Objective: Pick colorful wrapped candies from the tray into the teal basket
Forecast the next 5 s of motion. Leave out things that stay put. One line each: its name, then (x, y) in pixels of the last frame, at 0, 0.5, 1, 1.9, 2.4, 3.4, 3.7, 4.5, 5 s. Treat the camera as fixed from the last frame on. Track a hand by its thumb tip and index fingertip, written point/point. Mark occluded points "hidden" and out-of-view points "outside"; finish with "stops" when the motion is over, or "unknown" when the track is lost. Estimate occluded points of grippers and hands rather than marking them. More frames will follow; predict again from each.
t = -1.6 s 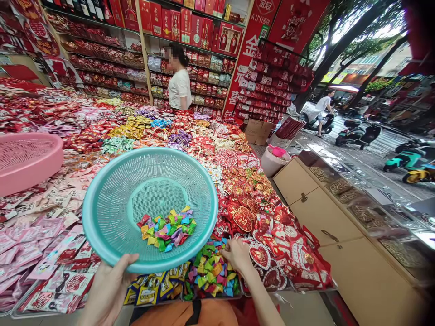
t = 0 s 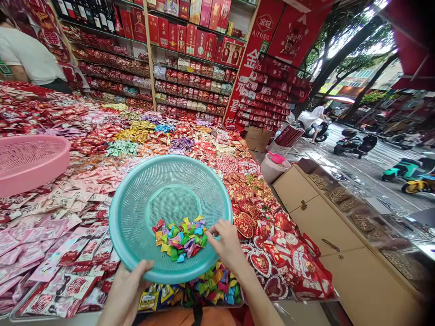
teal plastic basket: (171, 219) (169, 217) (155, 212) (155, 212) (155, 213) (168, 216) (168, 216) (153, 212) (153, 211)
green wrapped candy: hidden hidden hidden hidden hidden (214, 225) (206, 226) hidden hidden
left hand: (154, 262)/(148, 256) (153, 262)/(146, 255) (147, 252)/(138, 250) (149, 257)/(138, 253) (148, 257)/(138, 253) (154, 260)/(147, 255) (155, 260)/(146, 256) (146, 257)/(137, 253) (145, 260)/(136, 254)
right hand: (208, 230)/(210, 238) (201, 237)/(204, 244) (231, 247)/(230, 252) (229, 250)/(225, 251) (230, 250)/(228, 254) (219, 220)/(218, 225) (211, 221)/(208, 226) (234, 251)/(232, 252) (230, 255)/(231, 254)

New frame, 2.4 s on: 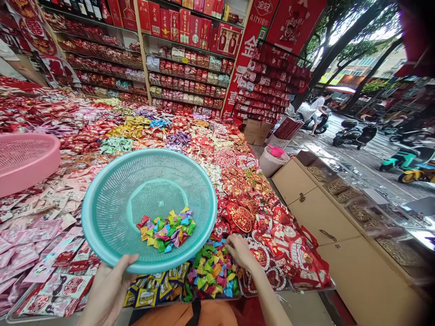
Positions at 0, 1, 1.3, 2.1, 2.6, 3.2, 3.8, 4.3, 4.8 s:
teal plastic basket: (150, 211) (164, 214) (163, 214) (148, 210) (148, 210) (148, 210) (154, 211) (169, 215) (166, 214)
lime green wrapped candy: hidden hidden hidden hidden hidden hidden (231, 232) (213, 217) (205, 227)
left hand: (144, 256)/(133, 252) (150, 258)/(144, 254) (151, 259)/(142, 255) (142, 256)/(132, 252) (141, 259)/(131, 254) (142, 258)/(130, 251) (147, 255)/(137, 248) (154, 262)/(147, 254) (153, 260)/(143, 252)
right hand: (228, 244)/(227, 249) (216, 216)/(215, 221) (208, 218)/(206, 222) (232, 245)/(230, 246) (229, 249)/(229, 248) (232, 246)/(232, 250) (234, 226)/(235, 233) (217, 216)/(216, 221) (211, 222)/(209, 226)

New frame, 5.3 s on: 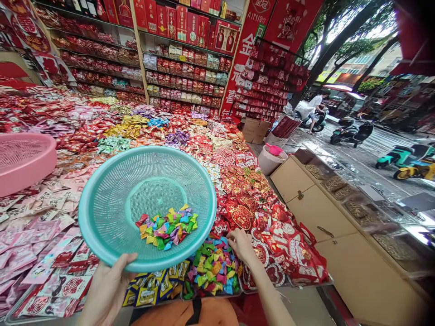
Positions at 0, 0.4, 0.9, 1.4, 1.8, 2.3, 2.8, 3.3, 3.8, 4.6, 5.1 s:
teal plastic basket: (148, 208) (147, 210) (148, 210) (150, 210) (153, 210) (160, 212) (147, 209) (149, 209) (147, 210) (141, 211) (142, 210)
blue wrapped candy: (224, 240) (224, 240) (224, 240) (226, 240) (232, 219) (181, 241) hidden hidden hidden hidden hidden
light blue wrapped candy: hidden hidden hidden hidden hidden hidden hidden hidden (218, 242) (216, 233) (217, 228)
right hand: (229, 237)/(226, 239) (227, 242)/(222, 238) (227, 244)/(226, 244) (231, 242)/(231, 246) (235, 221)/(237, 229) (188, 236)/(190, 239) (234, 239)/(233, 242) (224, 239)/(223, 244) (225, 241)/(224, 246) (219, 231)/(223, 238) (220, 226)/(225, 233)

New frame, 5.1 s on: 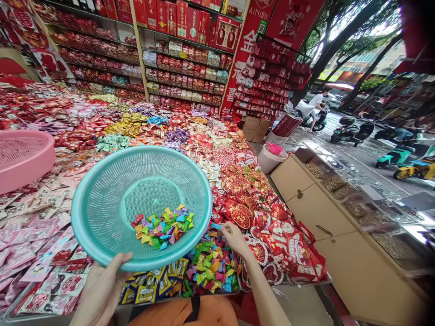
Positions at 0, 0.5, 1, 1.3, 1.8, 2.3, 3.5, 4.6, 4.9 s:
teal plastic basket: (141, 208) (152, 210) (144, 208) (137, 208) (141, 209) (140, 208) (143, 209) (139, 206) (140, 206)
light blue wrapped candy: (216, 226) (195, 223) (177, 241) (173, 239) stops
left hand: (135, 251)/(126, 248) (143, 253)/(135, 251) (137, 252)/(128, 247) (135, 254)/(124, 249) (136, 254)/(125, 248) (137, 253)/(125, 250) (137, 254)/(125, 248) stops
right hand: (220, 225)/(224, 232) (200, 222)/(202, 228) (224, 223)/(224, 225) (232, 246)/(230, 242) (229, 245)/(229, 242) (228, 244)/(229, 240) (232, 239)/(229, 241) (231, 232)/(229, 234) (221, 234)/(221, 241)

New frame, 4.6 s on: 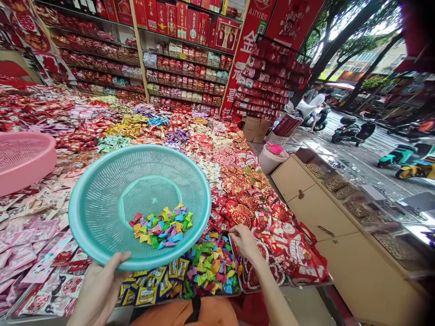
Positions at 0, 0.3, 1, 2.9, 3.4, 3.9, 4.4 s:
orange wrapped candy: (214, 235) (214, 235) (221, 227) hidden hidden hidden hidden
purple wrapped candy: hidden hidden hidden (216, 235) (217, 236) (205, 222) (171, 245)
left hand: (134, 249)/(125, 247) (133, 249)/(124, 246) (135, 251)/(126, 248) (132, 256)/(121, 254) (134, 255)/(123, 253) (134, 263)/(125, 251) (134, 258)/(125, 249)
right hand: (232, 233)/(230, 235) (221, 235)/(222, 241) (228, 226)/(232, 235) (221, 236)/(223, 244) (224, 236)/(225, 245) (212, 221)/(214, 230) (212, 222)/(212, 229)

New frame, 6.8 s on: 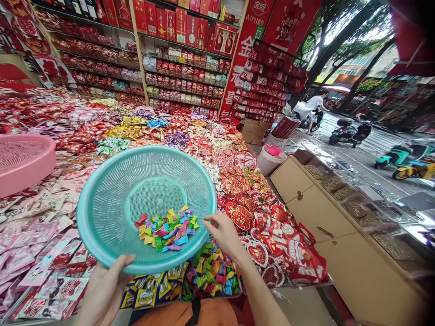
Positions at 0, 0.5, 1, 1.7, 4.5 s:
teal plastic basket: (147, 209) (139, 210) (136, 212) (136, 212) hidden
green wrapped candy: hidden hidden (208, 247) (216, 234) hidden
left hand: (138, 261)/(130, 251) (134, 257)/(124, 249) (133, 260)/(121, 255) (132, 262)/(120, 256) unknown
right hand: (205, 222)/(203, 223) (224, 242)/(222, 243) (214, 247)/(211, 244) (221, 232)/(220, 235) (219, 242)/(216, 245)

